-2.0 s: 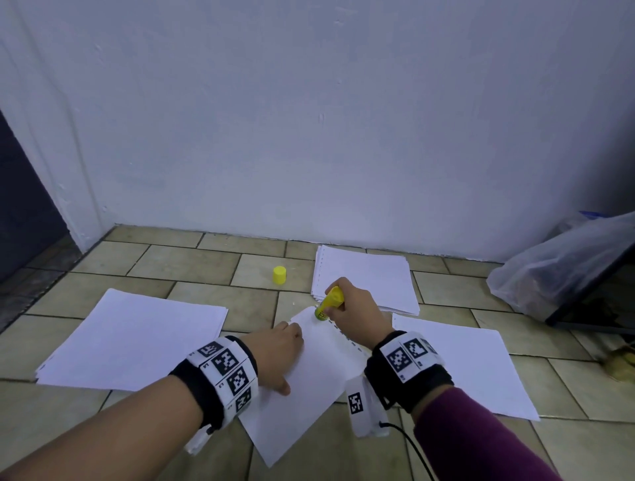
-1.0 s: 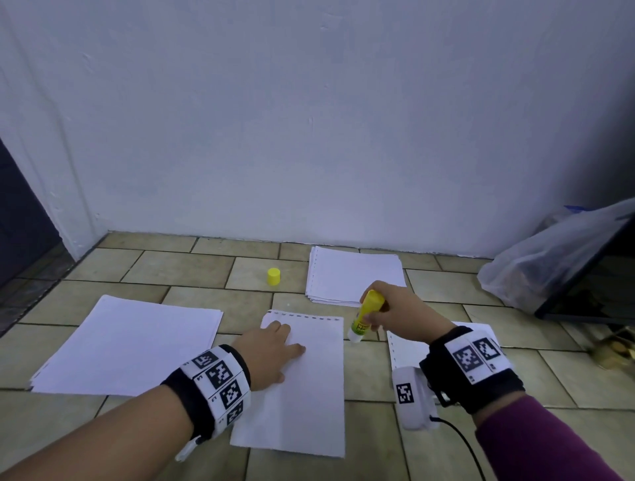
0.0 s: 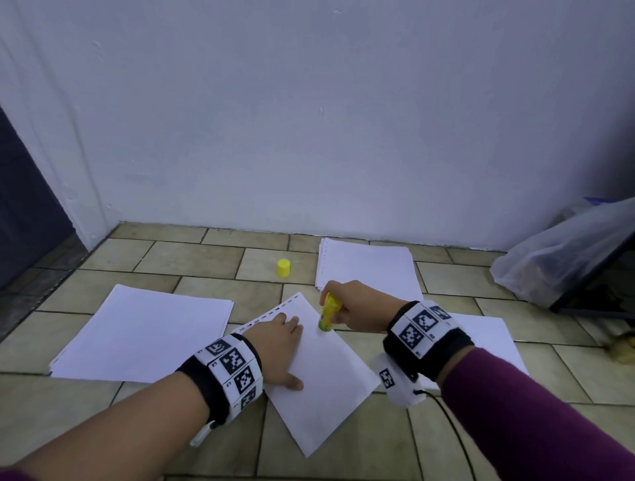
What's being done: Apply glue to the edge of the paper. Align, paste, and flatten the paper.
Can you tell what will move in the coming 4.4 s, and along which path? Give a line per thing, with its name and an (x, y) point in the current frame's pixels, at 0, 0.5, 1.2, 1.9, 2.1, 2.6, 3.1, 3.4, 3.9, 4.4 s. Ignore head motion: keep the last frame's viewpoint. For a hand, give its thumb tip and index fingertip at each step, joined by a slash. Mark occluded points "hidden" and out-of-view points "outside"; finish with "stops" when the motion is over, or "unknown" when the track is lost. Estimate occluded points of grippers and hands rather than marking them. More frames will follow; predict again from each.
yellow glue stick: (329, 311) (374, 334) (308, 274) (296, 272) stops
white perforated paper sheet: (308, 372) (312, 370) (306, 342) (323, 346) stops
white perforated paper sheet: (480, 339) (480, 339) (480, 339) (480, 339) (480, 339) (473, 340) (451, 305) (453, 290) (349, 328) (353, 332)
left hand: (307, 383)/(302, 318) (280, 346)/(303, 321) (281, 346)/(291, 310) (285, 353)/(290, 310) (280, 356)/(290, 312) (280, 359)/(289, 316) (281, 356)/(287, 322) (276, 365)/(287, 324) (279, 368)/(285, 328) (276, 371)/(280, 324)
right hand: (329, 315)/(323, 299) (375, 341)/(369, 326) (302, 279)/(308, 263) (305, 278)/(319, 258) (382, 312)/(393, 292) (412, 362)/(424, 322) (463, 328)/(459, 325) (461, 305)/(462, 310) (298, 337)/(306, 329) (286, 339)/(304, 321)

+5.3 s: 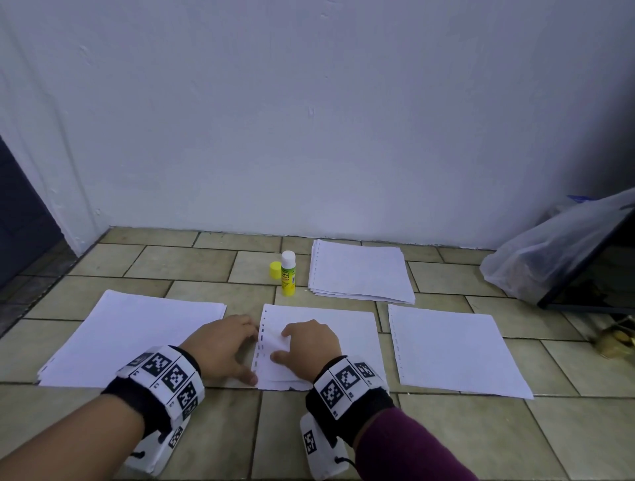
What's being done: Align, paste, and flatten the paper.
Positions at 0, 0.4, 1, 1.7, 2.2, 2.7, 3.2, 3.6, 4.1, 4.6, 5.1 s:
white perforated paper sheet: (339, 337) (338, 337) (336, 339) (337, 339) (335, 342) (317, 345) (318, 354) (302, 394) (289, 392) (303, 385) (306, 359)
left hand: (264, 376)/(267, 334) (263, 377)/(263, 336) (260, 369)/(266, 339) (255, 370)/(267, 337) (262, 363)/(270, 317) (264, 366)/(273, 313) (274, 360)/(265, 326) (296, 376)/(302, 346) (278, 374)/(274, 317) (281, 350)/(266, 326) (258, 352)/(267, 327)
right hand: (273, 349)/(287, 333) (272, 351)/(288, 334) (269, 357)/(289, 332) (268, 359)/(287, 333) (286, 345)/(288, 327) (289, 344)/(293, 310) (340, 346)/(354, 320) (309, 349)/(316, 331) (280, 356)/(272, 312) (302, 363)/(312, 325) (268, 366)/(274, 326)

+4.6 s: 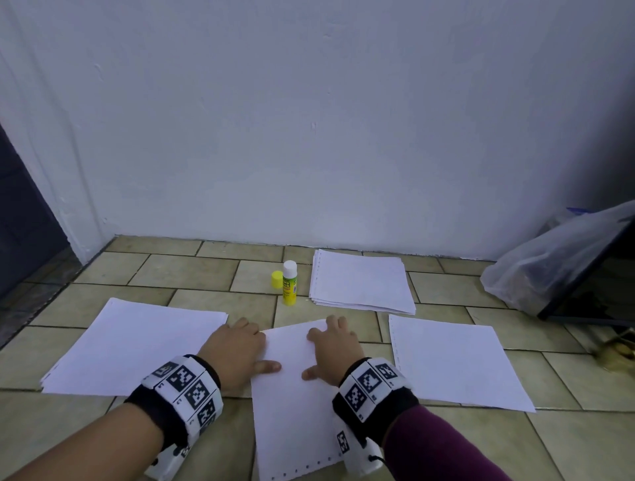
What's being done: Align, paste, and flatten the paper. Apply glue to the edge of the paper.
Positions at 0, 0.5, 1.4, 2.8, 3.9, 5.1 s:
white perforated paper sheet: (303, 393) (306, 369) (298, 375) (310, 390) (306, 366) (367, 325)
left hand: (281, 360)/(267, 336) (259, 362)/(268, 336) (275, 343)/(271, 326) (264, 369)/(264, 357) (268, 389)/(258, 320) (265, 389)/(260, 321)
right hand: (302, 373)/(313, 335) (269, 375)/(275, 336) (323, 375)/(328, 329) (320, 376)/(320, 343) (340, 403)/(356, 320) (421, 355)/(409, 344)

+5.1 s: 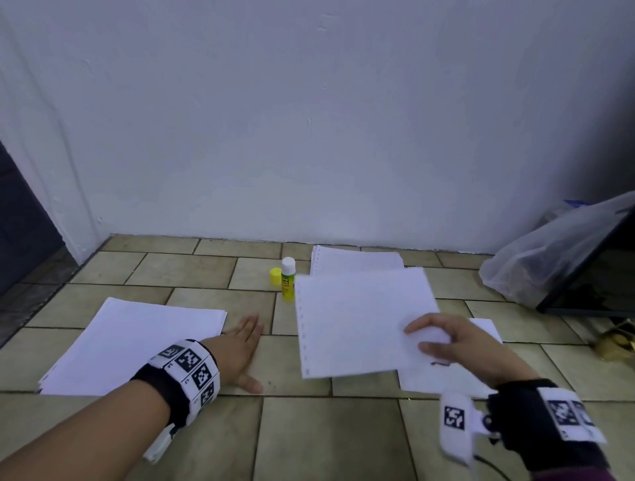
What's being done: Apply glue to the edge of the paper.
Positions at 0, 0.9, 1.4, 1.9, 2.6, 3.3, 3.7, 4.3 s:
yellow glue stick: (288, 280) (288, 280) (288, 280) (288, 280) (288, 280) (288, 280) (289, 280) (341, 294)
white perforated paper sheet: (367, 321) (354, 272) (357, 272) stops
white perforated paper sheet: (135, 344) (135, 344) (135, 344) (135, 344) (185, 341) (296, 362) (293, 363) (302, 363)
left hand: (265, 387)/(259, 318) (261, 387)/(262, 315) (262, 386)/(260, 312) (261, 379)/(263, 319) (185, 345)/(191, 329) (292, 384)/(317, 342) (294, 381)/(309, 346) (301, 384)/(319, 339)
right hand: (421, 349)/(409, 339) (385, 295)/(385, 284) (378, 275)/(381, 263) (398, 391)/(396, 325) (396, 390)/(393, 323) (389, 315)/(388, 318) (292, 290)/(301, 269) (335, 298)/(341, 279)

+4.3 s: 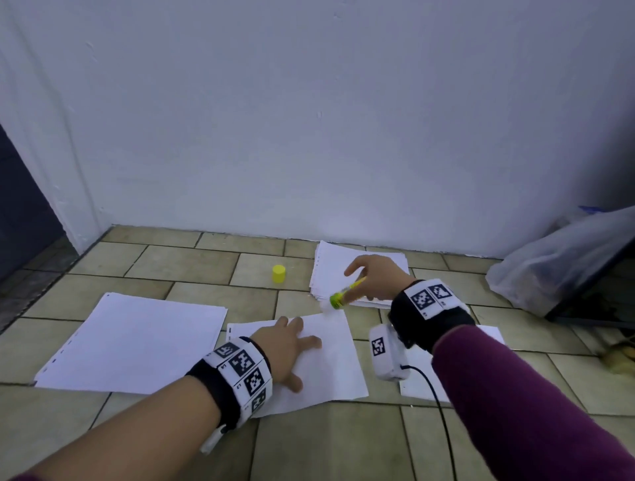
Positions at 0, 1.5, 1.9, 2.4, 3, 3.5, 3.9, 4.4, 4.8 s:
yellow glue stick: (345, 296) (377, 306) (329, 292) (335, 324) (373, 341) (364, 306) (330, 299) (372, 341) (364, 311)
white perforated paper sheet: (303, 364) (293, 393) (300, 381) (303, 375) (315, 371) (309, 376) (305, 379) (307, 379) (301, 396)
left hand: (301, 386)/(321, 340) (297, 394)/(322, 347) (299, 373)/(309, 326) (297, 371)/(306, 329) (293, 374)/(304, 335) (305, 388)/(314, 342) (303, 388)/(311, 340) (290, 364)/(319, 339) (301, 390)/(299, 342)
right hand: (339, 300)/(346, 279) (376, 309)/(378, 295) (327, 296)/(327, 283) (331, 330)/(325, 316) (370, 347)/(364, 334) (357, 309)/(360, 297) (327, 304)/(326, 291) (369, 345)/(360, 330) (358, 315)/(358, 301)

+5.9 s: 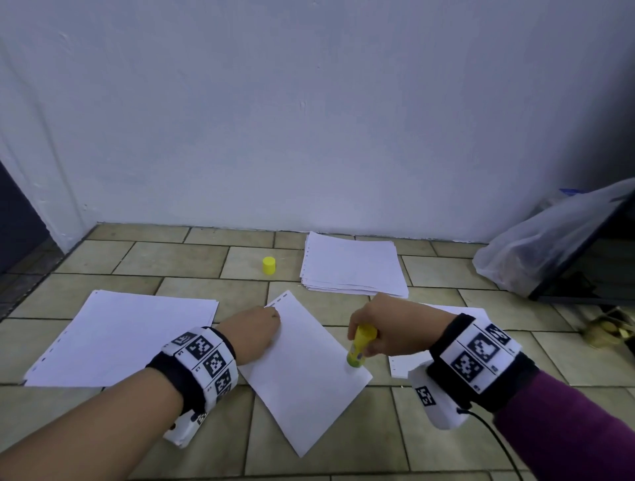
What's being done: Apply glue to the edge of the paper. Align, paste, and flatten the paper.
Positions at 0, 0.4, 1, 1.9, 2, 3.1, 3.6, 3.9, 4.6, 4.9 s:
yellow glue stick: (361, 344) (340, 250) (280, 270) stops
white perforated paper sheet: (303, 369) (305, 344) (265, 386) stops
white perforated paper sheet: (409, 364) (409, 364) (409, 364) (409, 364) (437, 343) (328, 328) (325, 329) stops
left hand: (270, 335)/(276, 322) (270, 350)/(268, 319) (257, 350)/(267, 307) (256, 354)/(267, 310) (257, 354)/(267, 309) (263, 369)/(263, 317) (254, 364)/(253, 320) stops
right hand: (356, 350)/(345, 334) (349, 254)/(342, 259) (279, 283)/(283, 271) (387, 348)/(405, 311) (389, 365)/(405, 323) (261, 344)/(268, 326) (259, 355)/(269, 334) (262, 348)/(269, 330) (253, 354)/(266, 334) (250, 359)/(270, 334)

